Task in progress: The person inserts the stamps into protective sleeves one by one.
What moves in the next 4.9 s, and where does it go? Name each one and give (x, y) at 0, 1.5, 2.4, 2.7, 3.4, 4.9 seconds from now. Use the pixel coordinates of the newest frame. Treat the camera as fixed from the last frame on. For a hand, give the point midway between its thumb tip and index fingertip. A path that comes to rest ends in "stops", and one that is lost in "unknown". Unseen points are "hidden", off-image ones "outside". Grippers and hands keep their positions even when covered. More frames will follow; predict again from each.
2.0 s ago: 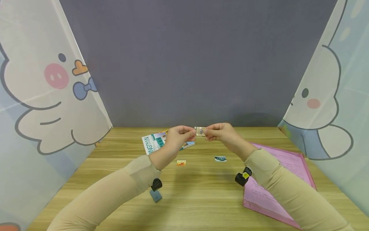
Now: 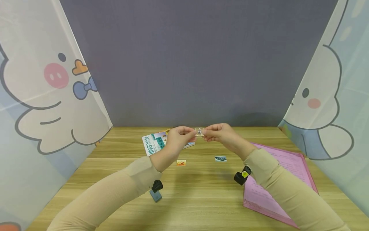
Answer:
small square beige stamp in a clear sleeve: (199, 132) (203, 132) (201, 138) (201, 142) (200, 158) (200, 161)
left hand: (196, 133) (197, 133) (197, 139) (196, 144) (191, 155) (194, 163)
right hand: (203, 134) (206, 131) (205, 138) (204, 143) (203, 159) (203, 164)

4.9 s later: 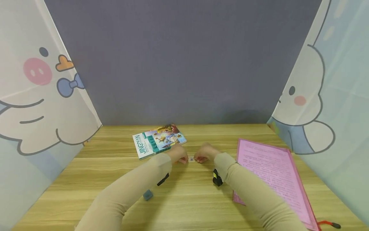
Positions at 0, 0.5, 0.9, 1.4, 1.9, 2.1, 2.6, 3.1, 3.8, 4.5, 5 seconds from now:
teal and white rectangular stamp: (212, 156) (212, 156) (212, 156) (212, 156) (212, 156) (212, 156) (212, 156) (212, 155) (213, 148) (209, 140) (205, 137)
clear rectangular plastic sleeve: hidden hidden hidden hidden hidden hidden hidden hidden (215, 169) (206, 157) (199, 145)
left hand: (186, 161) (186, 160) (184, 158) (195, 159) (211, 171) (214, 174) (214, 177) (214, 178) (213, 175) (206, 158) (200, 146)
right hand: (195, 162) (195, 162) (194, 161) (202, 150) (212, 154) (212, 157) (213, 159) (213, 158) (214, 150) (211, 143) (207, 139)

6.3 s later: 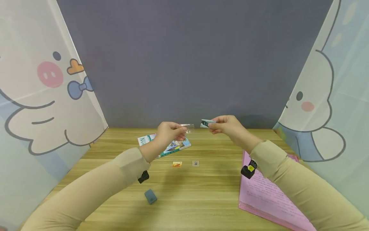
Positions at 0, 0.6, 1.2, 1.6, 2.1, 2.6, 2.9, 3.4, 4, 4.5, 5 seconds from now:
teal and white rectangular stamp: (208, 124) (202, 120) (202, 120) (200, 121) (199, 124) (199, 125) (200, 127) (200, 127) (200, 125) stops
right hand: (209, 127) (204, 121) (203, 122) (201, 123) (200, 126) (199, 128) (200, 129) (200, 129) (200, 128) stops

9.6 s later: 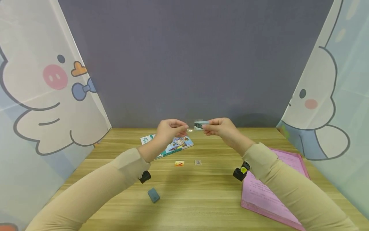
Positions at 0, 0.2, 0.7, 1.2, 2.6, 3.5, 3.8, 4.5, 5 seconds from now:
teal and white rectangular stamp: (201, 125) (201, 125) (201, 126) (199, 123) (198, 125) (196, 127) (197, 128) (204, 132) (208, 141)
clear rectangular plastic sleeve: (194, 126) (194, 127) (195, 126) (196, 125) (197, 126) (196, 127) (197, 127) (204, 131) (208, 141)
left hand: (187, 127) (188, 127) (188, 126) (188, 125) (189, 127) (190, 129) (190, 129) (197, 134) (202, 142)
right hand: (202, 128) (204, 127) (208, 126) (205, 124) (204, 128) (203, 127) (204, 127) (210, 132) (214, 142)

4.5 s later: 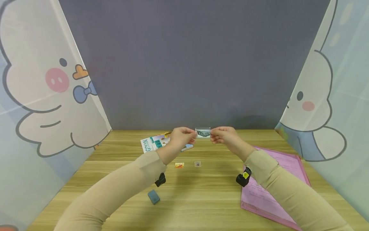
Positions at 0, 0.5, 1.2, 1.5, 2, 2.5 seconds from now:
teal and white rectangular stamp: (203, 133) (208, 142) (214, 151) (216, 157) (218, 161) (218, 163)
clear rectangular plastic sleeve: (203, 133) (207, 142) (214, 151) (216, 157) (218, 161) (218, 163)
left hand: (197, 135) (201, 144) (209, 154) (210, 159) (211, 164) (211, 164)
right hand: (210, 134) (214, 144) (220, 153) (222, 160) (225, 165) (225, 166)

